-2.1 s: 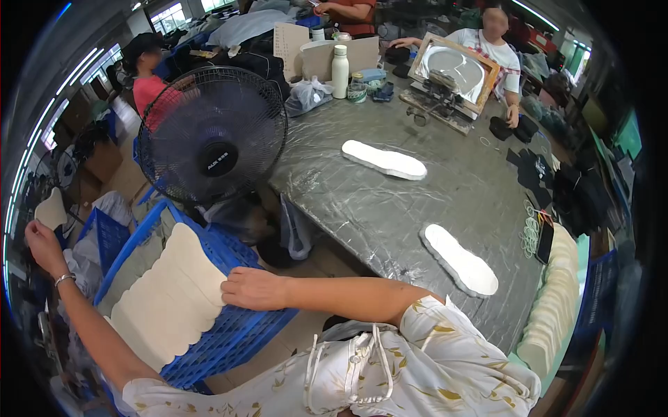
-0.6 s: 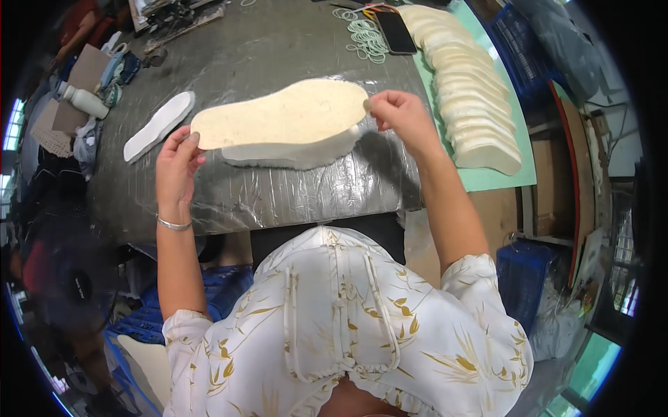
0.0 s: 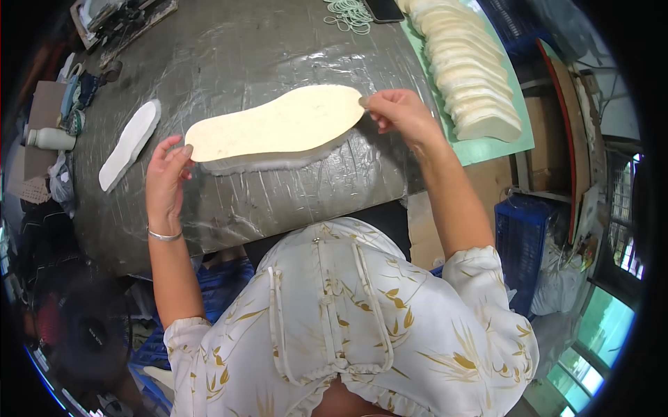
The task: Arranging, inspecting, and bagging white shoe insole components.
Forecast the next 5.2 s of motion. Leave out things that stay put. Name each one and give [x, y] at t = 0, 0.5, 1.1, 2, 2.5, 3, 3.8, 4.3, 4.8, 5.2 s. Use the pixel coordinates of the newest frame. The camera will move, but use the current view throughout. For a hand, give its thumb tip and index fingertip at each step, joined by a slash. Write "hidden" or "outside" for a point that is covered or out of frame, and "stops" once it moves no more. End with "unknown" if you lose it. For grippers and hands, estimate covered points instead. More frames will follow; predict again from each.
cream foam insole: [276, 125] [270, 134] [268, 130] [270, 132] [269, 134] [260, 138] stops
left hand: [188, 150]/[181, 138] [179, 156]/[172, 147] [175, 151]/[169, 145] [182, 150]/[175, 145] [187, 153]/[181, 147] [200, 147]/[195, 140] [211, 146]/[202, 139] [213, 144]/[205, 139] stops
right hand: [363, 102]/[366, 112] [345, 112]/[350, 120] [342, 111]/[347, 118] [346, 112]/[351, 119] [349, 114]/[355, 121] [310, 144]/[302, 103] [282, 154]/[255, 113] [283, 156]/[257, 112] [283, 154]/[255, 130] [280, 156]/[255, 134]

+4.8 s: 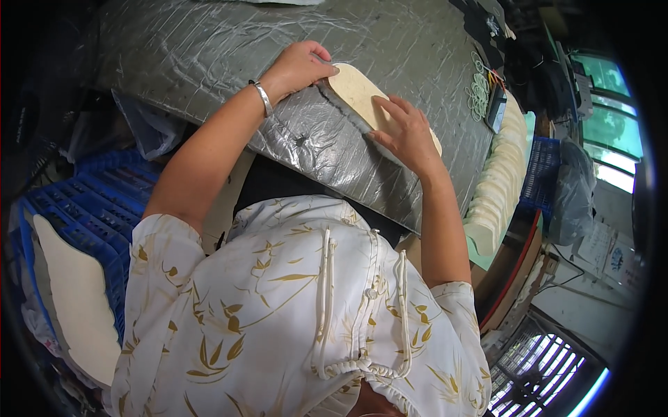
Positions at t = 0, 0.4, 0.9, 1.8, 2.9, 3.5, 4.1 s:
cream foam insole: [374, 105] [371, 105] [368, 104] [370, 113] [396, 119] [487, 139] [515, 134]
white fleece insole: [355, 118] [355, 118] [355, 118] [357, 134] [376, 120] [452, 142] [470, 143]
left hand: [338, 72]/[328, 62] [334, 73]/[324, 64] [306, 58]/[305, 47] [351, 150]/[353, 92] [392, 147]/[413, 139] [446, 128]/[455, 110] [470, 124]/[476, 104]
right hand: [377, 135]/[380, 100] [373, 135]/[376, 102] [372, 135]/[372, 104] [423, 138]/[429, 116] [427, 164]/[425, 151] [494, 176]/[510, 170] [520, 173]/[527, 170]

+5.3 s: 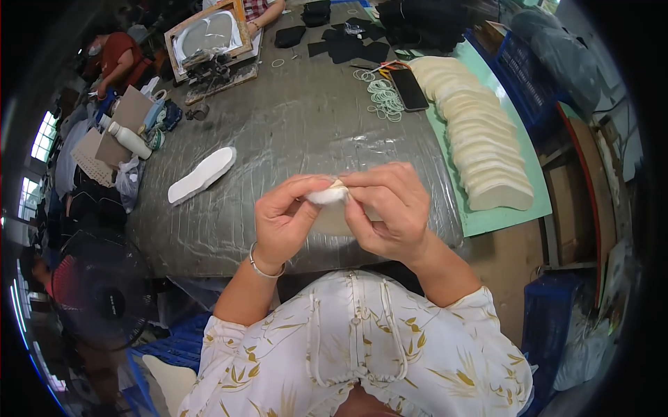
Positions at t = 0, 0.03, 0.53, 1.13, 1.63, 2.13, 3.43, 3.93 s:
cream foam insole: [337, 185] [337, 186] [322, 181] [322, 181] [321, 172] [318, 173] [321, 169] [331, 179]
white fleece insole: [328, 197] [328, 198] [323, 205] [322, 204] [322, 196] [324, 198] [319, 184] [332, 193]
left hand: [323, 201]/[330, 184] [323, 201]/[329, 185] [293, 189]/[291, 176] [299, 192]/[294, 178] [313, 187]/[304, 163] [307, 184]/[300, 171] [311, 184]/[301, 172] [326, 189]/[320, 164]
right hand: [350, 196]/[356, 198] [349, 197]/[356, 199] [353, 198]/[354, 185] [342, 198]/[345, 187] [342, 186]/[343, 179] [349, 187]/[347, 171] [347, 185]/[353, 179] [350, 191]/[356, 187]

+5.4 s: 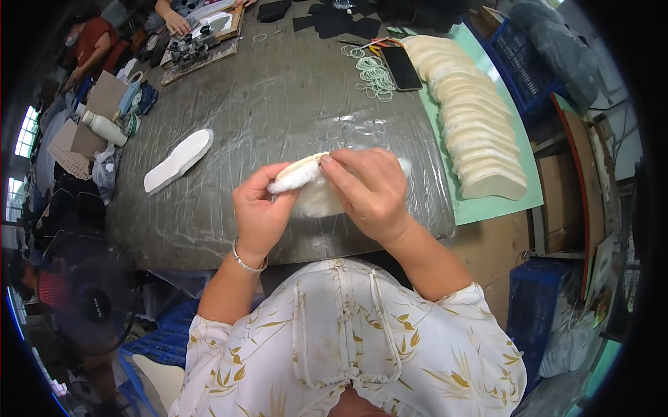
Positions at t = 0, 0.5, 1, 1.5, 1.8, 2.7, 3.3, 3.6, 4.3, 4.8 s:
cream foam insole: [308, 161] [313, 153] [315, 149] [315, 156] [309, 158] [309, 154] [325, 169] [324, 174] [320, 172] [318, 179]
left hand: [297, 184]/[296, 167] [300, 182]/[298, 167] [301, 181]/[298, 165] [300, 181]/[296, 166] [301, 180]/[296, 167] [307, 172]/[307, 158] [301, 183]/[302, 170] [301, 187]/[302, 175] [305, 186]/[307, 174] [298, 193]/[300, 182]
right hand: [335, 180]/[328, 164] [330, 168]/[328, 155] [334, 162]/[332, 150] [330, 171]/[331, 165] [328, 165]/[333, 158] [335, 170]/[328, 157] [350, 165]/[346, 141] [345, 181]/[345, 173] [337, 179]/[340, 173] [334, 175]/[324, 137]

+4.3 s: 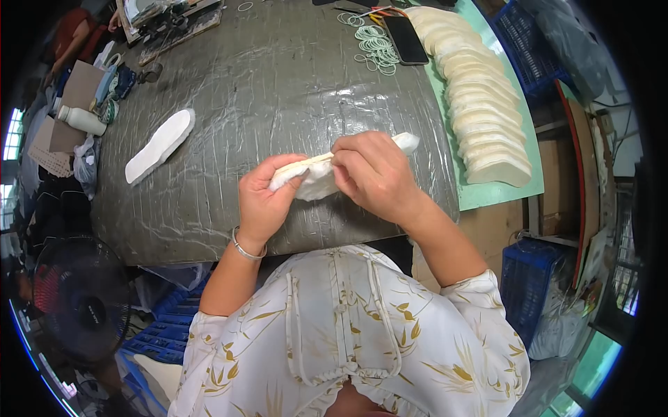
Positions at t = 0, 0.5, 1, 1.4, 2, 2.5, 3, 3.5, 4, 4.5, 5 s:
cream foam insole: [318, 158] [317, 165] [317, 162] [331, 156] [344, 153] [360, 151] [376, 149] [378, 154] [394, 158] [375, 160] [418, 171]
white fleece insole: [320, 178] [320, 178] [316, 171] [330, 165] [344, 161] [362, 159] [377, 158] [376, 163] [391, 177] [386, 181] [422, 148]
left hand: [301, 174]/[303, 160] [292, 180]/[294, 169] [284, 181]/[282, 164] [309, 164]/[311, 158] [329, 160]/[328, 156] [349, 158]/[347, 149] [357, 157]/[354, 151] [352, 162]/[357, 156] [344, 168]/[355, 161] [355, 180]/[365, 170] [345, 178]/[345, 158]
right hand: [339, 167]/[342, 162] [335, 162]/[324, 120] [334, 170]/[333, 160] [351, 160]/[347, 146] [358, 161]/[357, 153] [373, 160]/[370, 152] [397, 158]/[393, 144] [425, 164]/[417, 148] [414, 185]/[417, 167] [404, 179]/[402, 156] [459, 179]/[455, 166]

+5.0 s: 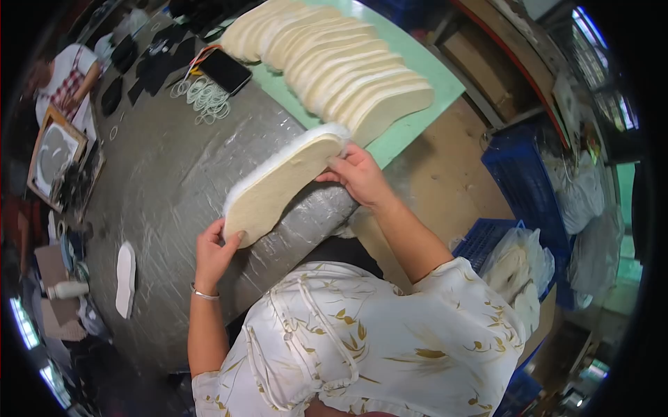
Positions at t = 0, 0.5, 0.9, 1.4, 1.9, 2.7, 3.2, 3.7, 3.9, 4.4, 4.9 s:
cream foam insole: [284, 186] [394, 123] [379, 103] [378, 112] [378, 112] [378, 112] [378, 112] hidden hidden hidden hidden
white fleece insole: [276, 163] [387, 105] [369, 91] [364, 99] [364, 99] [364, 99] hidden hidden hidden hidden hidden
white fleece insole: [125, 279] [125, 279] [125, 279] [125, 279] [125, 279] [219, 235] [220, 242] stops
left hand: [242, 229]/[235, 212] [365, 143]/[353, 136] [356, 131]/[341, 117] [294, 168]/[289, 157] [170, 257]/[152, 254] [267, 236]/[246, 217] [213, 306]/[190, 301] outside outside outside outside
right hand: [335, 158]/[325, 149] [420, 129]/[438, 102] [385, 113]/[389, 77] [355, 113]/[387, 81] [408, 106]/[418, 90] [274, 197]/[265, 178] [282, 168]/[278, 162] [221, 265]/[214, 263] [219, 280]/[215, 279] [230, 411]/[226, 416] outside

